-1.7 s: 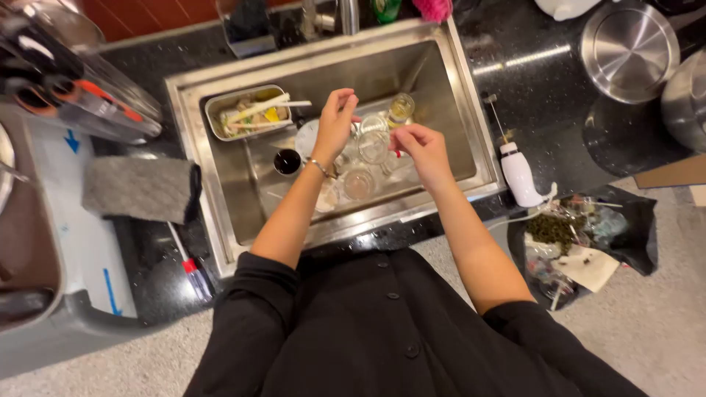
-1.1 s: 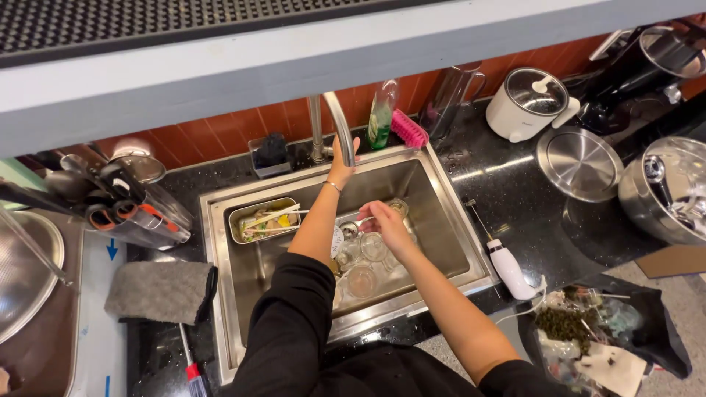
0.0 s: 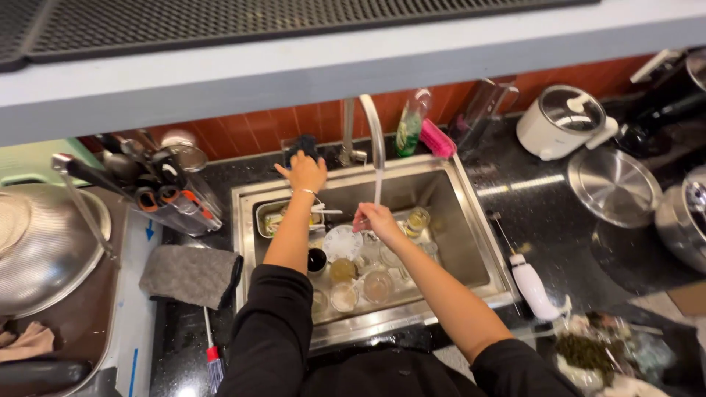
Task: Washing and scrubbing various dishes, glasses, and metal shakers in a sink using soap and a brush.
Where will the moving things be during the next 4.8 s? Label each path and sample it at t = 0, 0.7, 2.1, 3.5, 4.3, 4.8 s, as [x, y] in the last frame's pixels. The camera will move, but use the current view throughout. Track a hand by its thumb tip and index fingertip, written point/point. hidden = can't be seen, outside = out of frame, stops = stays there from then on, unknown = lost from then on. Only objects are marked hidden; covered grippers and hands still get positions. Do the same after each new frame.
black mesh scrubber: [302, 149] [390, 218] [391, 263] outside outside outside
green dish soap bottle: [411, 125] [411, 125] [411, 125] [411, 125] outside outside
left hand: [322, 161]/[310, 163] [379, 197]/[386, 196] [391, 255]/[395, 258] outside outside outside/[459, 396]
right hand: [363, 202]/[359, 213] [407, 139]/[420, 129] [482, 213]/[486, 221] outside outside outside

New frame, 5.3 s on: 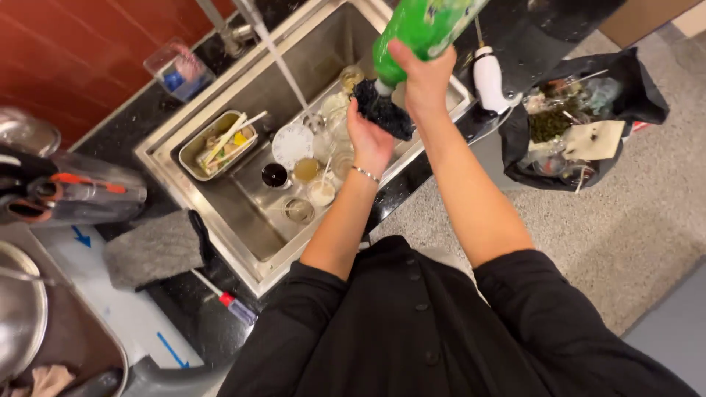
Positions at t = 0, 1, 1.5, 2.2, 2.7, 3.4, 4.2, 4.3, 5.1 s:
black mesh scrubber: [384, 110] [345, 87] [315, 74] [335, 60] [324, 95] [330, 107] [308, 115] [307, 113] [310, 70]
green dish soap bottle: [425, 31] outside outside hidden hidden hidden hidden hidden hidden
metal shaker cup: [275, 175] [275, 175] [275, 175] [275, 175] [275, 122] [268, 137] [261, 125] [262, 125] [282, 113]
left hand: [353, 94]/[369, 84] [317, 74]/[331, 68] [282, 63]/[295, 52] [328, 61]/[322, 56] [293, 138]/[268, 112] [276, 150]/[258, 123] [233, 130]/[256, 116] [233, 130]/[254, 115] [292, 101]/[281, 87]
right hand: [391, 43]/[408, 24] outside outside [323, 26]/[309, 31] [314, 55]/[314, 72] [320, 99]/[319, 94] [310, 100]/[305, 103] [305, 99]/[304, 103] [309, 52]/[309, 45]

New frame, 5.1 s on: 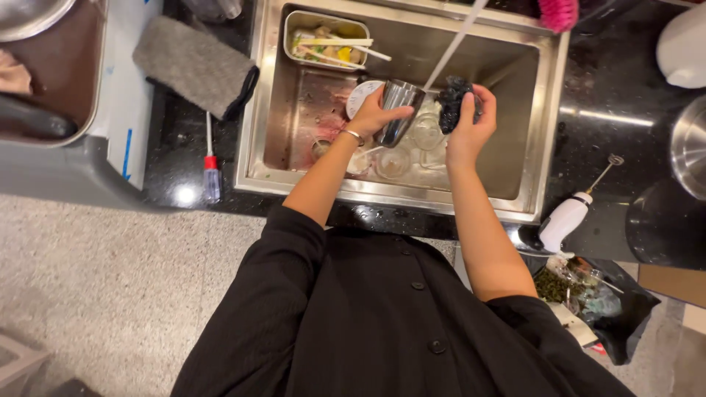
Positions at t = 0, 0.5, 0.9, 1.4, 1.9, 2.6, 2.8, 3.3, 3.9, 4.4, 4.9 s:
black mesh scrubber: [455, 105] [477, 118] [475, 124] [471, 130] [431, 119] [384, 156] [403, 147] [458, 154] hidden hidden outside
metal shaker cup: [397, 112] [445, 75] [424, 120] [429, 106] [379, 152] [362, 144] [378, 143] [428, 149] [475, 195] [525, 320] outside
left hand: [410, 110]/[406, 89] [458, 95]/[439, 51] [417, 99]/[429, 107] [446, 104]/[414, 76] [380, 126]/[391, 142] [351, 122]/[350, 121] [373, 122]/[375, 139] [415, 119]/[419, 134] [472, 184]/[479, 185] [533, 301]/[540, 315] [572, 389]/outside
right hand: [469, 92]/[472, 87] [496, 108]/[493, 106] [468, 121]/[482, 106] [486, 125]/[477, 118] [449, 111]/[451, 102] [361, 153]/[354, 151] [360, 162]/[356, 151] [416, 154]/[406, 145] [507, 188]/[482, 198] [558, 319]/[532, 325] outside

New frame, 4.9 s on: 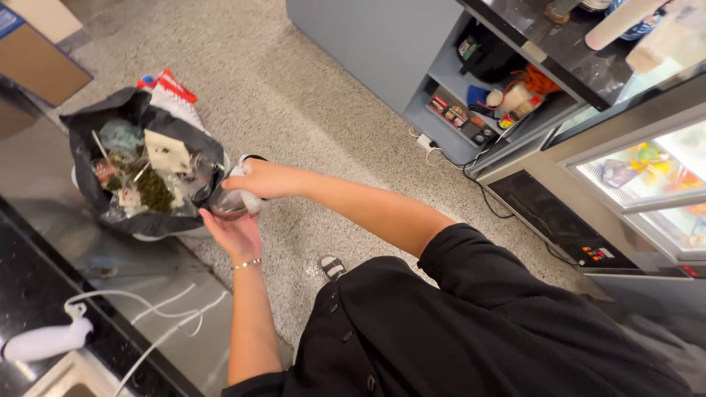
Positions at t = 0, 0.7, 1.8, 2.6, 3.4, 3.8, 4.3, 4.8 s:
black mesh scrubber: [254, 163] [162, 213] outside outside outside outside outside outside
metal shaker cup: [236, 193] [144, 245] outside outside outside outside outside outside
left hand: [197, 213]/[218, 189] [105, 273]/[130, 244] outside outside outside outside outside outside
right hand: [226, 187]/[239, 197] [142, 277]/[150, 283] outside outside outside outside outside outside

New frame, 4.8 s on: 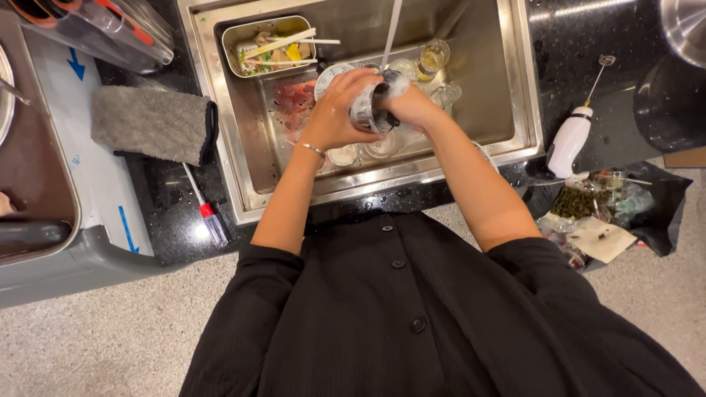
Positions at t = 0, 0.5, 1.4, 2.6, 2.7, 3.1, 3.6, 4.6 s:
black mesh scrubber: [390, 90] [342, 94] [344, 102] [370, 111] stops
metal shaker cup: [373, 107] [335, 106] [326, 127] [298, 119] [297, 121] [289, 128] stops
white drinking straw: [292, 148] [292, 148] [292, 148] hidden hidden [297, 154] [276, 103] [288, 39]
left hand: [381, 140]/[378, 83] [320, 86]/[332, 81] [317, 98]/[327, 95] [309, 117]/[294, 115] [310, 129]/[296, 118] [304, 152]/[294, 147] [264, 91]/[254, 98] [286, 64]/[271, 46]
right hand: [371, 102]/[367, 91] [351, 117]/[346, 101] [342, 120]/[339, 109] [356, 113]/[360, 116] stops

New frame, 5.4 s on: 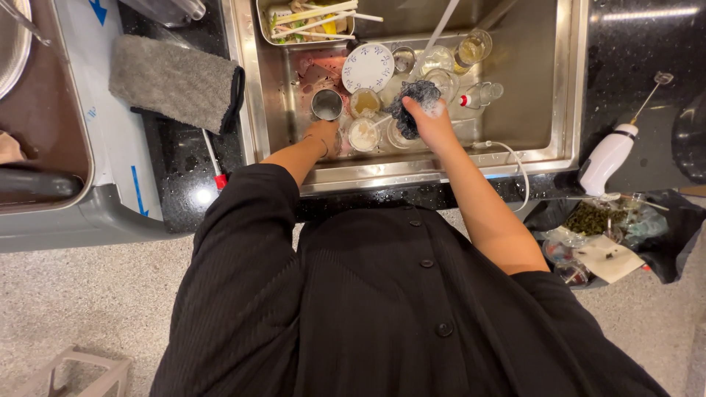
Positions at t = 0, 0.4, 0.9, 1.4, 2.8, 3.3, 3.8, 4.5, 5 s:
black mesh scrubber: [416, 104] [416, 105] [398, 124] [452, 104] [431, 111] [406, 125] [409, 120] [445, 113] [429, 147]
glass with brown band: [331, 138] [329, 144] [356, 117] [488, 38] [399, 117] [411, 129] [418, 123] [414, 93] [421, 116]
left hand: [335, 154]/[332, 134] [320, 161]/[326, 141] [346, 116]/[346, 95] [488, 54]/[484, 13] [406, 113]/[419, 99] [400, 81]/[399, 103] [408, 75]/[408, 84] [393, 62]/[397, 69] [415, 62]/[413, 75]
right hand: [405, 100]/[402, 98] [407, 102]/[403, 101] [385, 127]/[385, 128] [481, 73]/[455, 71] [420, 131]/[428, 99] [397, 162]/[400, 106] [396, 150]/[393, 114] [425, 112]/[432, 104] [412, 144]/[405, 95]

